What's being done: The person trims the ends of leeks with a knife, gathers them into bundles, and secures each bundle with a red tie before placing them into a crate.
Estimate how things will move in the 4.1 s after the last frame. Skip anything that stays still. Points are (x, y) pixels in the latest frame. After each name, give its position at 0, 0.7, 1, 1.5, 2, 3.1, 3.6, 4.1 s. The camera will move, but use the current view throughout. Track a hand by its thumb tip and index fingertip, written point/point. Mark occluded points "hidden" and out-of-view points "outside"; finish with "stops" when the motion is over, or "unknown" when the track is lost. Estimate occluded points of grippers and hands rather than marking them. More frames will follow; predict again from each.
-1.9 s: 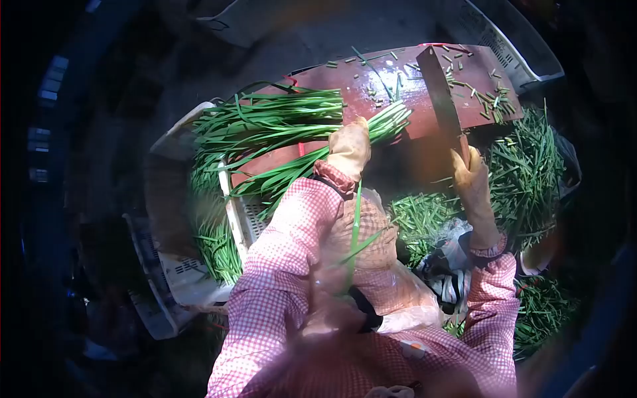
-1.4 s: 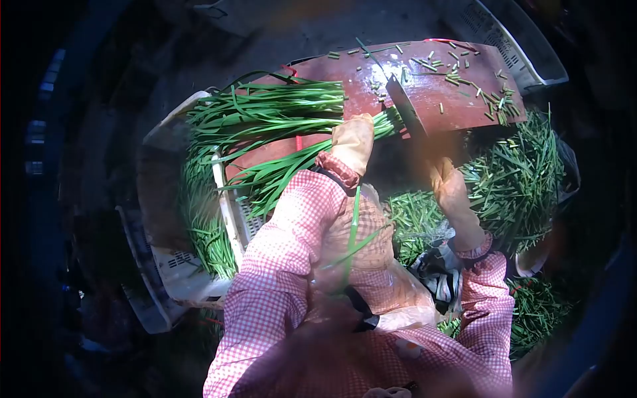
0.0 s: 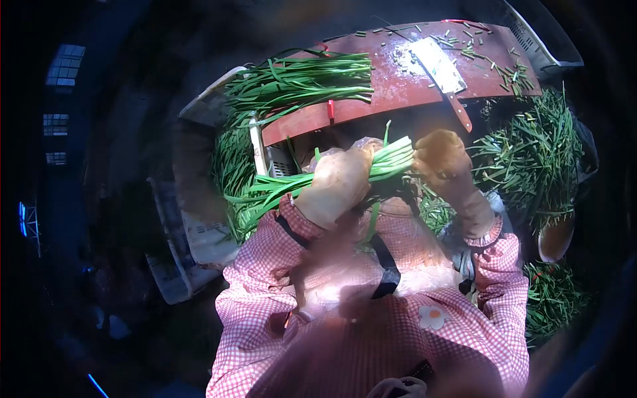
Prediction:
bunch of green leeks: (323, 179) (345, 218) (318, 228) (330, 224) (331, 214) (292, 198) (297, 202) (304, 201)
grey woven sack cloth: (478, 234) (481, 242) (426, 192) (455, 235) (441, 203) (411, 312) stops
left hand: (366, 181)/(367, 158) (375, 202)/(375, 202) (365, 211)/(366, 208) (366, 208)/(365, 208) (368, 219)/(365, 204) (313, 233)/(316, 212) (312, 239)/(321, 208) (323, 236)/(327, 206)
right hand: (418, 164)/(419, 156) (497, 242)/(495, 238) (408, 230)/(399, 209) (463, 206)/(458, 196) (465, 208)/(461, 199) (460, 204)/(455, 187) (327, 205)/(313, 177) (337, 186)/(329, 169)

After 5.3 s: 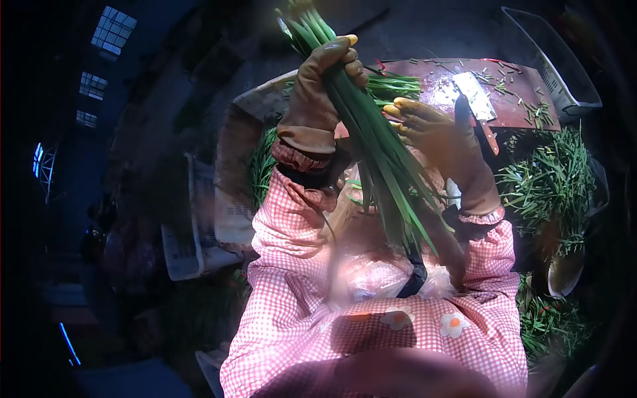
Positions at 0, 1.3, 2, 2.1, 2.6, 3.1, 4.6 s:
bunch of green leeks: (366, 129) (363, 164) (379, 177) (380, 177) (379, 172) (348, 142) (364, 190)
grey woven sack cloth: hidden (441, 195) (471, 203) (461, 212) (454, 183) (419, 188) (494, 237)
left hand: (337, 44)/(353, 36) (340, 137)/(346, 138) (348, 145)/(350, 142) (349, 144)/(351, 143) (346, 133)/(352, 137) (353, 130)/(356, 136) (294, 134)/(299, 133)
right hand: (466, 93)/(399, 103) (440, 194)/(433, 171) (486, 239)/(488, 233) (481, 223)/(486, 212) (452, 216)/(462, 213) (401, 190)/(396, 180) (488, 242)/(518, 227)

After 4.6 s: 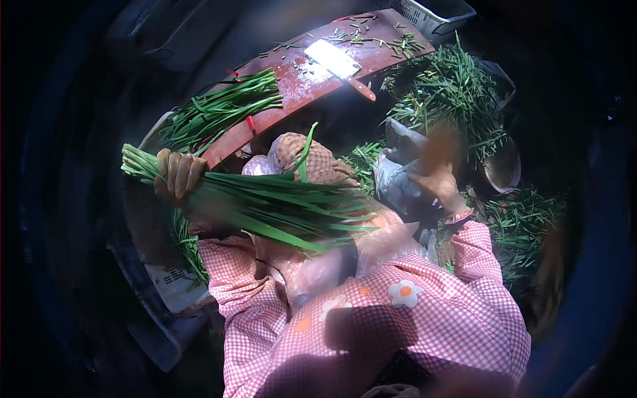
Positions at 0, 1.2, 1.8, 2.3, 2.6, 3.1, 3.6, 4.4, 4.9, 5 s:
bunch of green leeks: (244, 199) (241, 202) (222, 208) (197, 188) (187, 203) (163, 215) (194, 180) (489, 113) (552, 168) (538, 166)
grey woven sack cloth: (406, 174) (313, 158) (320, 170) (397, 179) (403, 196) stops
left hand: (157, 181)/(163, 178) (143, 164)/(150, 172) (137, 153)/(145, 165) (120, 171)/(123, 179) (102, 200)/(107, 186) (108, 209)/(112, 200) (139, 174)/(145, 166) (440, 147)/(447, 129) (309, 95)/(316, 86) (263, 93)/(274, 86)
right hand: (406, 181)/(429, 153) (313, 156)/(311, 151) (326, 183)/(323, 179) (404, 208)/(419, 194) (430, 176)/(429, 160) (213, 220)/(200, 197) (260, 226)/(247, 211) (512, 192)/(506, 184) (542, 197)/(543, 198) (529, 194)/(531, 194)

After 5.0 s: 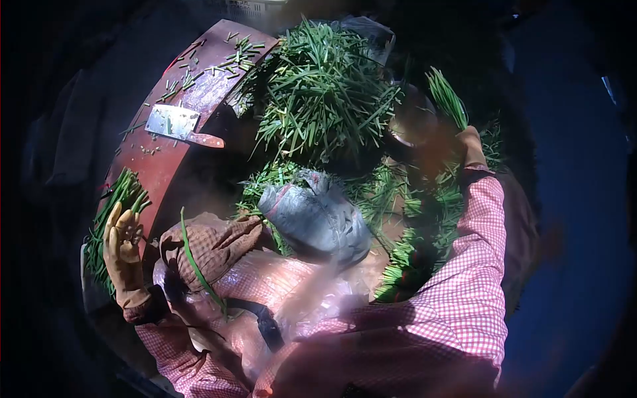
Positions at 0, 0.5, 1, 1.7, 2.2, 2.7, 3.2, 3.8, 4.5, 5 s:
bunch of green leeks: (451, 104) hidden hidden (471, 112) (85, 188) (135, 367) (125, 362) (105, 309) (105, 271) (116, 231)
left hand: (113, 228)/(120, 206) (111, 275)/(115, 262) (112, 279)/(114, 265) (122, 264)/(127, 241) (138, 310)/(143, 272) (147, 396)/(126, 362) (121, 358)/(118, 350) (119, 326)/(111, 316) (105, 270)/(101, 262) (121, 230)/(113, 218)
right hand: (453, 138)/(455, 138) (431, 143)/(433, 140) (422, 151)/(426, 144) (498, 117)/(494, 112) (109, 159)/(117, 133) (129, 346)/(127, 339) (162, 339)/(136, 328) (77, 289)/(64, 294) (251, 176)/(240, 170) (237, 187)/(229, 180)

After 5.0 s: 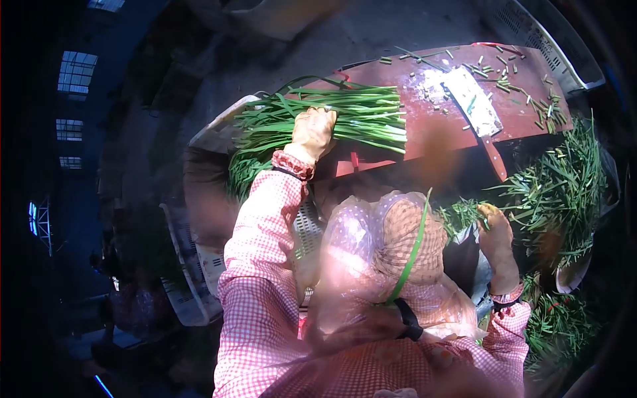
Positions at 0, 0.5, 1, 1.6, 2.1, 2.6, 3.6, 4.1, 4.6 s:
grey woven sack cloth: (470, 264) (470, 264) (470, 264) (470, 264) (470, 264) (470, 264) (479, 250) (474, 221) (392, 110)
left hand: (330, 134)/(333, 116) (326, 132)/(327, 121) (327, 131)/(326, 118) (327, 136)/(321, 111) (339, 143)/(325, 90) (341, 141)/(324, 92) (336, 143)/(323, 96) (334, 145)/(320, 98) (333, 129)/(319, 95)
right hand: (481, 220)/(480, 207) (390, 162)/(382, 154) (378, 147)/(384, 145) (343, 98)/(353, 84) (343, 100)/(350, 87) (455, 140)/(451, 124) (470, 271)/(481, 256) (486, 232)/(484, 210) (335, 107)/(338, 101)

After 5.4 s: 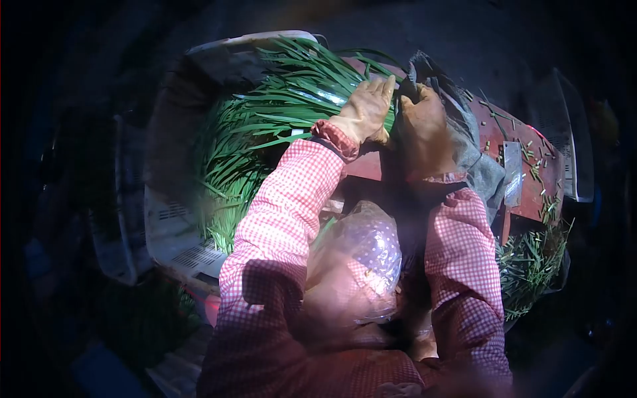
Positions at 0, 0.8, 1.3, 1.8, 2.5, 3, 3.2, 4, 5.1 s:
grey woven sack cloth: (448, 134) (460, 151) (436, 144) (505, 159) (467, 265) stops
brown checkered rag: (422, 274) (422, 274) (422, 274) (422, 274) (422, 274) (421, 265) (456, 290) (456, 253) (430, 254)
left hand: (383, 139)/(388, 77) (358, 87)/(353, 64) (359, 98)/(357, 85) (363, 88)/(360, 70) (313, 176)/(321, 157) (358, 215)/(368, 200) (372, 239)/(373, 212) (431, 274)/(445, 223) (319, 216)/(325, 197)
right hand: (409, 96)/(418, 84) (467, 108)/(469, 98) (381, 103)/(375, 85) (545, 163)/(541, 143) (499, 325)/(501, 320) (443, 282)/(447, 269) (492, 296)/(495, 284) (459, 253)/(487, 216) (469, 277)/(475, 265)

